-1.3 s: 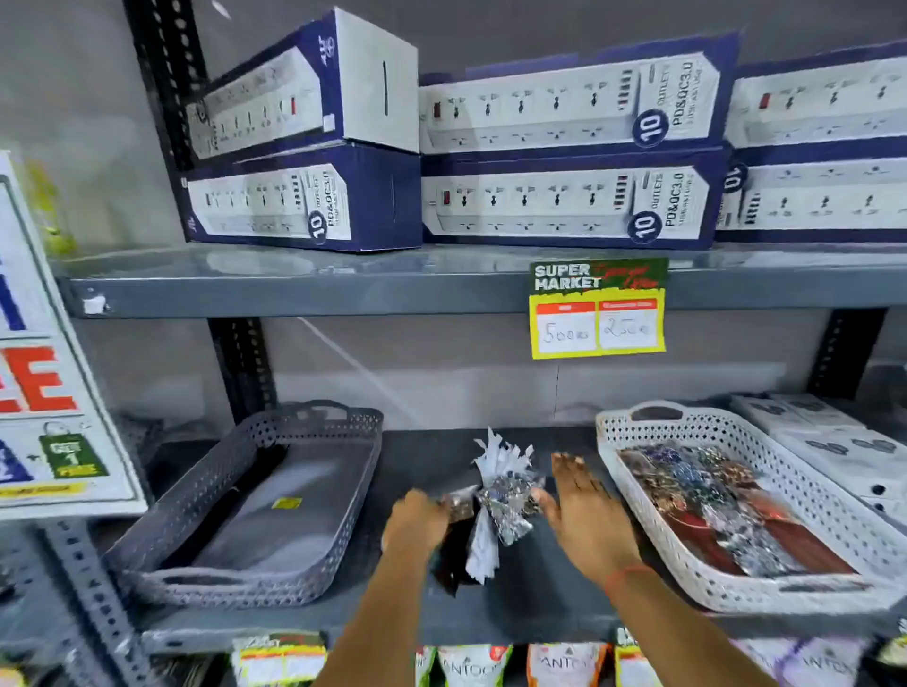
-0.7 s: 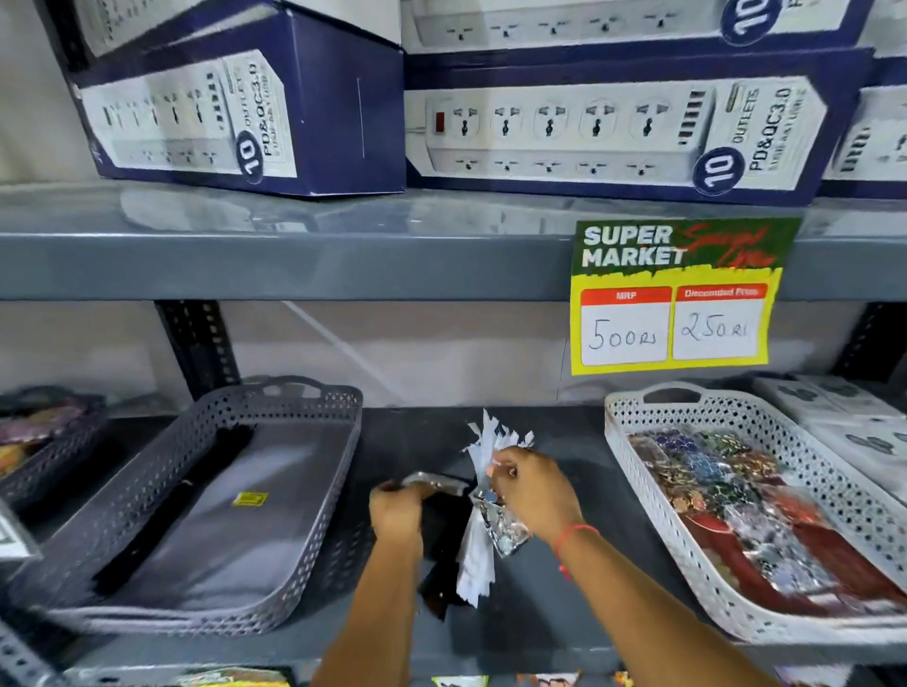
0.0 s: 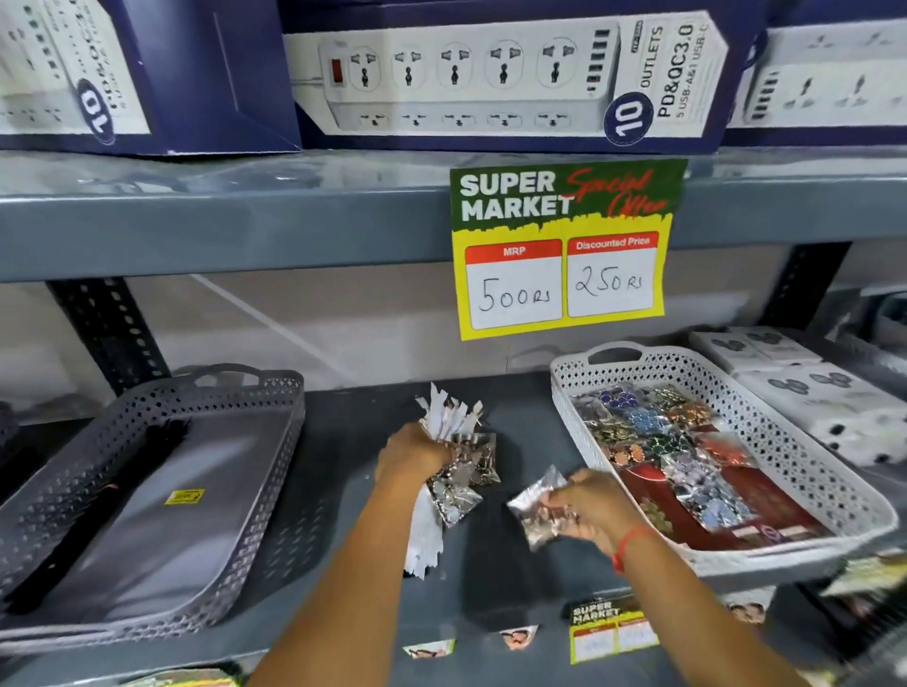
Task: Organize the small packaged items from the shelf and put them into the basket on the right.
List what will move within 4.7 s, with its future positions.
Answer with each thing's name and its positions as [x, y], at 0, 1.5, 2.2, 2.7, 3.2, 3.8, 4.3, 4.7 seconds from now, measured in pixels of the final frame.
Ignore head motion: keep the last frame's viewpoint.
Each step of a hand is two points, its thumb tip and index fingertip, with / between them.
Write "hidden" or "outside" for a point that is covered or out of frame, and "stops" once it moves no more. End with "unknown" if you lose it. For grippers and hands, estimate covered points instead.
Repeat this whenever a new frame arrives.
bundle of white ties: [432, 482] [432, 482] [432, 482] [432, 482] [432, 482] [432, 484] [323, 504] [318, 502]
bundle of black ties: [397, 526] [397, 526] hidden hidden [401, 520] [402, 523] [302, 520] [290, 541]
clear packet of brown buttons: [541, 507] [549, 526] stops
clear packet of silvery white buttons: [456, 460] [452, 458] [515, 429] stops
clear packet of gold buttons: [482, 459] [482, 459] [482, 459] [476, 471] [477, 497] [489, 493] stops
left hand: [449, 461]/[439, 456] [432, 459]/[428, 448] [434, 473]/[417, 472] [407, 467]/[410, 474] [408, 473]/[411, 482] [402, 489]/[409, 495] [283, 502]/[291, 501] [376, 491]/[378, 484]
right hand: [540, 506]/[554, 495] [503, 441]/[510, 447] [537, 431]/[540, 427] [473, 463]/[483, 451] [486, 488]/[504, 460] [432, 474]/[439, 463] [328, 488]/[324, 495] [428, 473]/[429, 468]

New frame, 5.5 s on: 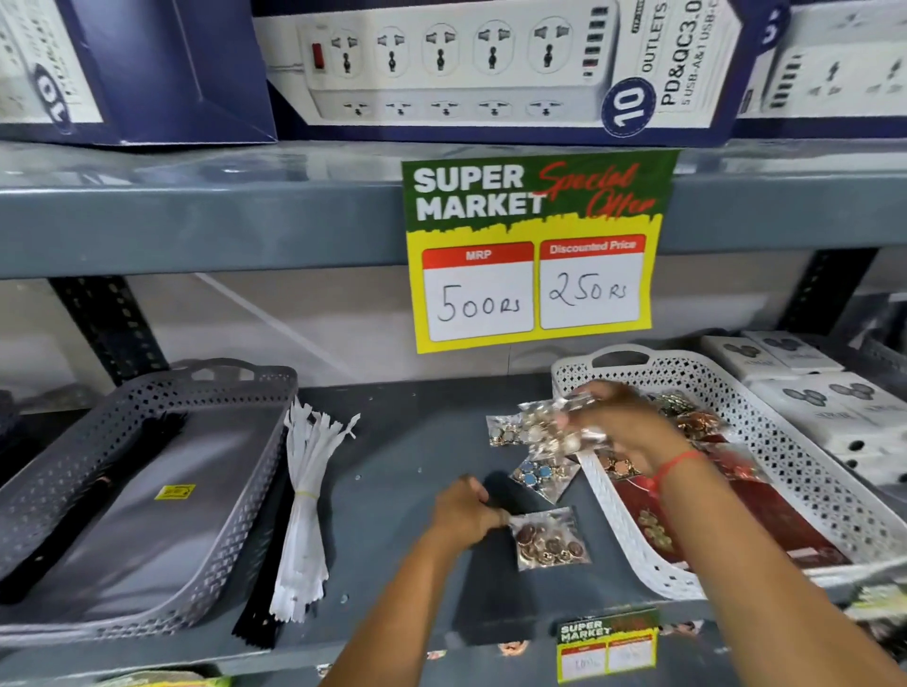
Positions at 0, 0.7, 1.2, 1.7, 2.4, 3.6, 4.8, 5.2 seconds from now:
clear packet of brown buttons: [547, 540] [547, 532] [570, 450] [661, 524] [650, 542] [650, 542] [650, 542] hidden
clear packet of blue buttons: [544, 475] [544, 475] [544, 475] [549, 473] [534, 426] [687, 442] hidden hidden
clear packet of silvery white buttons: [506, 428] [506, 428] [506, 428] [506, 428] [506, 428] [506, 428] [774, 492] [781, 539]
clear packet of gold buttons: [557, 425] [637, 494] [629, 492] stops
left hand: [503, 518]/[488, 504] [508, 520]/[514, 514] [517, 448]/[520, 442] [533, 471]/[512, 463] [521, 444]/[523, 427] [661, 397]/[671, 409] [733, 482]/[732, 487] [747, 515]/[728, 512]
right hand: [554, 425]/[557, 405] [640, 477]/[652, 445] [575, 450]/[571, 430] [656, 531]/[666, 491] [559, 422]/[562, 408] [708, 409]/[704, 407] [809, 487]/[798, 484] [798, 487]/[780, 481]

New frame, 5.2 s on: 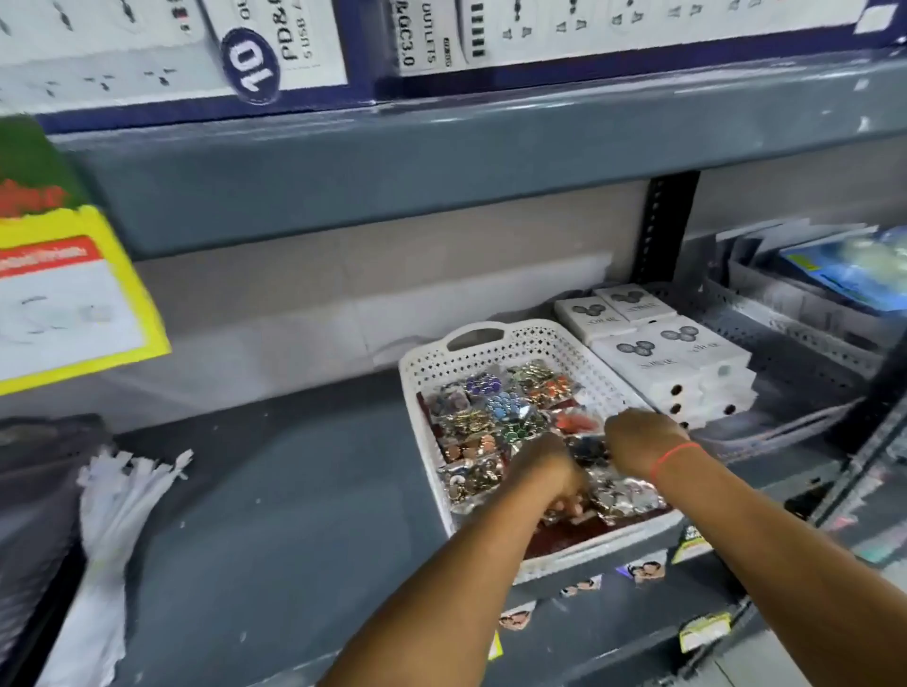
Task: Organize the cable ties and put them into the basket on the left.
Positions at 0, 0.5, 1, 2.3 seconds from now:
bundle of white ties: [103, 569] [96, 546] [128, 533] outside
bundle of black ties: [51, 609] [51, 609] [39, 555] hidden
left hand: [581, 479]/[569, 479] [126, 515]/[116, 506] [70, 585]/[99, 565] outside
right hand: [625, 442]/[616, 437] [212, 512]/[207, 522] [117, 580]/[65, 574] outside

